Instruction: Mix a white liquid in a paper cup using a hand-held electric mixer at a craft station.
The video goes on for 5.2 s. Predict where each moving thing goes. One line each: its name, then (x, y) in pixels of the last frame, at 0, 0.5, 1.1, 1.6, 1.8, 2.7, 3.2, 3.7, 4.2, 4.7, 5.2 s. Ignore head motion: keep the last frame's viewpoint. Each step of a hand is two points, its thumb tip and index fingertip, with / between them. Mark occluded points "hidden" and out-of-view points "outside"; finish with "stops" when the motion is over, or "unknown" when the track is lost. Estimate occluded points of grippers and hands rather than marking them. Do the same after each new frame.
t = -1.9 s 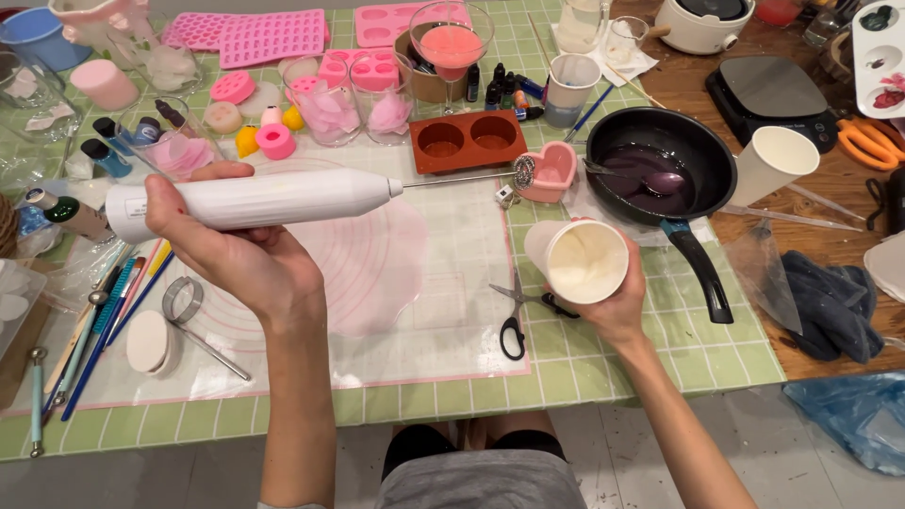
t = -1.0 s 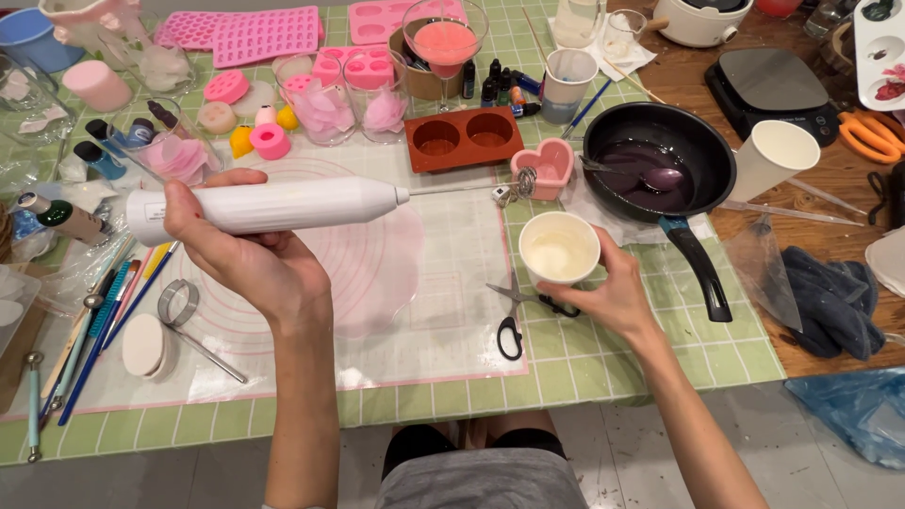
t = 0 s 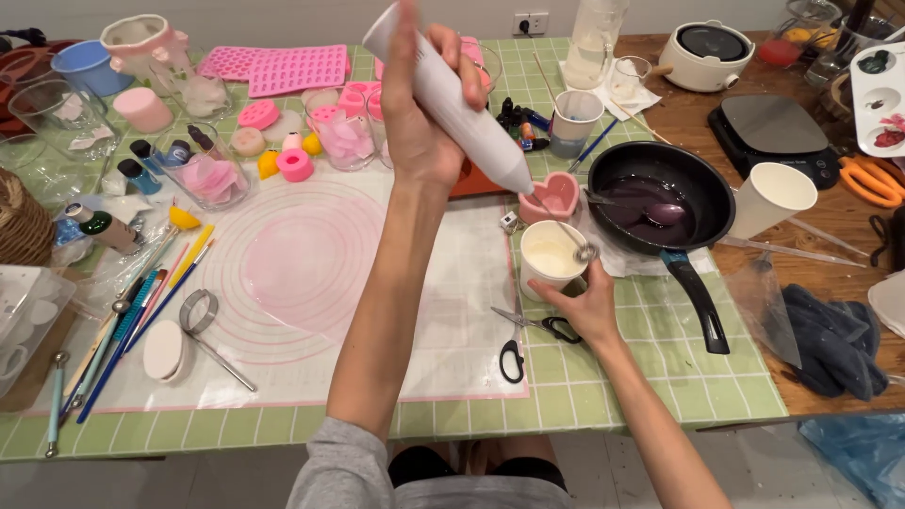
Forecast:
white handheld electric mixer: (467, 120) (361, 91) (382, 131) (447, 133) (479, 115) (553, 147) (571, 167) (571, 168) (565, 167) stops
left hand: (398, 26)/(434, 59) (225, 20)/(268, 22) (271, 92)/(315, 101) (366, 32)/(419, 57) (437, 6)/(470, 36) (573, 116)/(572, 122) (599, 150)/(599, 126) (572, 155)/(595, 135) (587, 155)/(589, 142) (581, 147)/(589, 135) (580, 148)/(588, 138)

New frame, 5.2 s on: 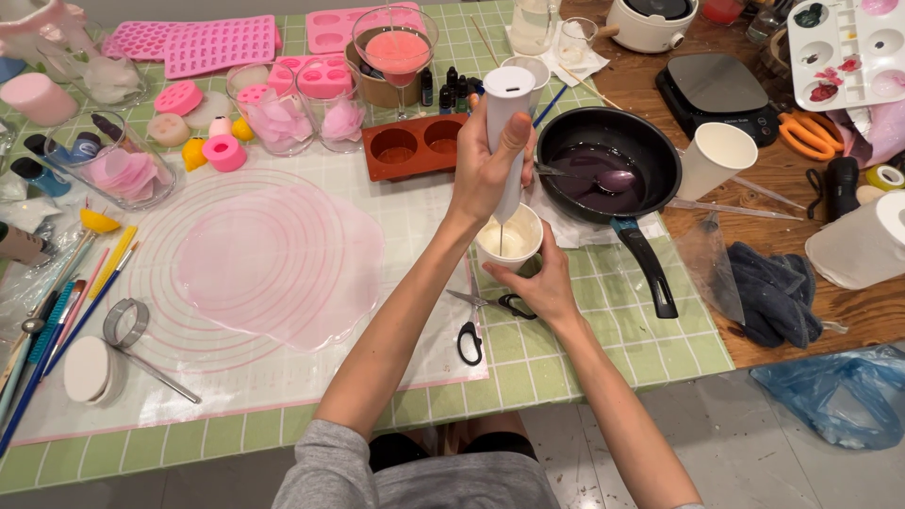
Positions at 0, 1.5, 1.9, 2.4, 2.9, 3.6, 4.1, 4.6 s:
white handheld electric mixer: (506, 140) (517, 156) (518, 147) (535, 146) (522, 140) (518, 148) stops
left hand: (521, 120)/(532, 106) (556, 162)/(544, 125) (554, 152)/(543, 117) (563, 155)/(551, 117) (553, 150)/(541, 114) (546, 151)/(532, 118) stops
right hand: (487, 268)/(516, 217) (483, 271)/(509, 217) (483, 272)/(509, 217) (487, 275)/(505, 232) stops

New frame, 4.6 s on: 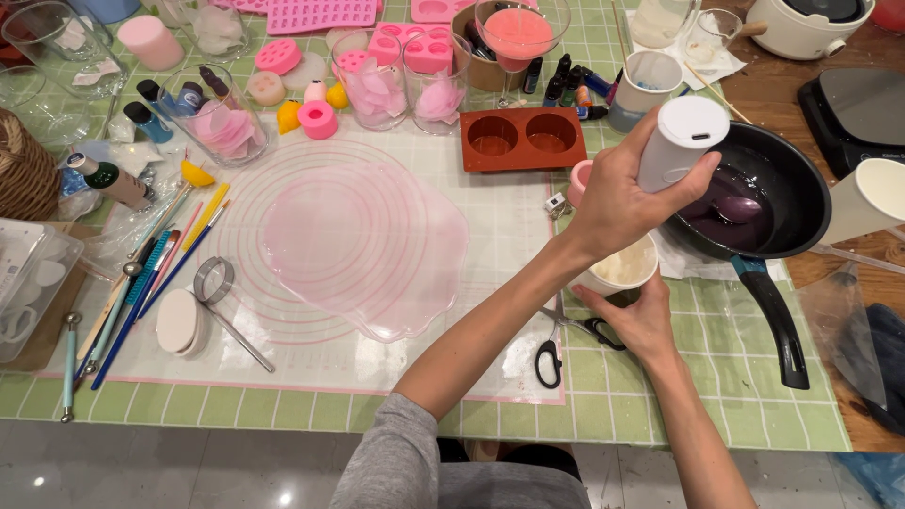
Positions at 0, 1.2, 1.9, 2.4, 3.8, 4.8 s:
white handheld electric mixer: (672, 157) (675, 156) (676, 156) (667, 157) (664, 168) (691, 185)
left hand: (713, 169)/(700, 125) (715, 170)/(702, 123) (719, 166)/(708, 113) (714, 168)/(703, 119) (711, 173)/(701, 134) (734, 201)/(733, 150)
right hand: (579, 291)/(612, 245) (579, 292)/(613, 244) (585, 289)/(622, 237) (579, 285)/(616, 236) (578, 280)/(616, 219) (581, 288)/(612, 231)

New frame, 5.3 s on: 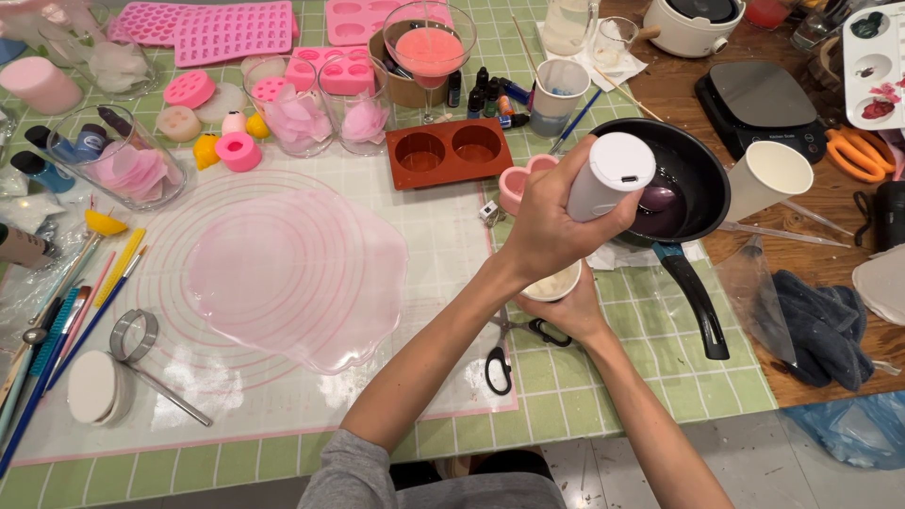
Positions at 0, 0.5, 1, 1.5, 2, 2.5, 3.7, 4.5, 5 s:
white handheld electric mixer: (600, 191) (597, 189) (597, 187) (592, 184) (588, 183) (581, 178) (580, 173) (577, 172) (570, 168)
left hand: (637, 202)/(632, 157) (636, 197)/(628, 154) (636, 196)/(627, 155) (634, 193)/(624, 151) (631, 190)/(621, 147) (623, 184)/(614, 146) (618, 178)/(607, 140) (616, 174)/(603, 136) (610, 170)/(596, 133)

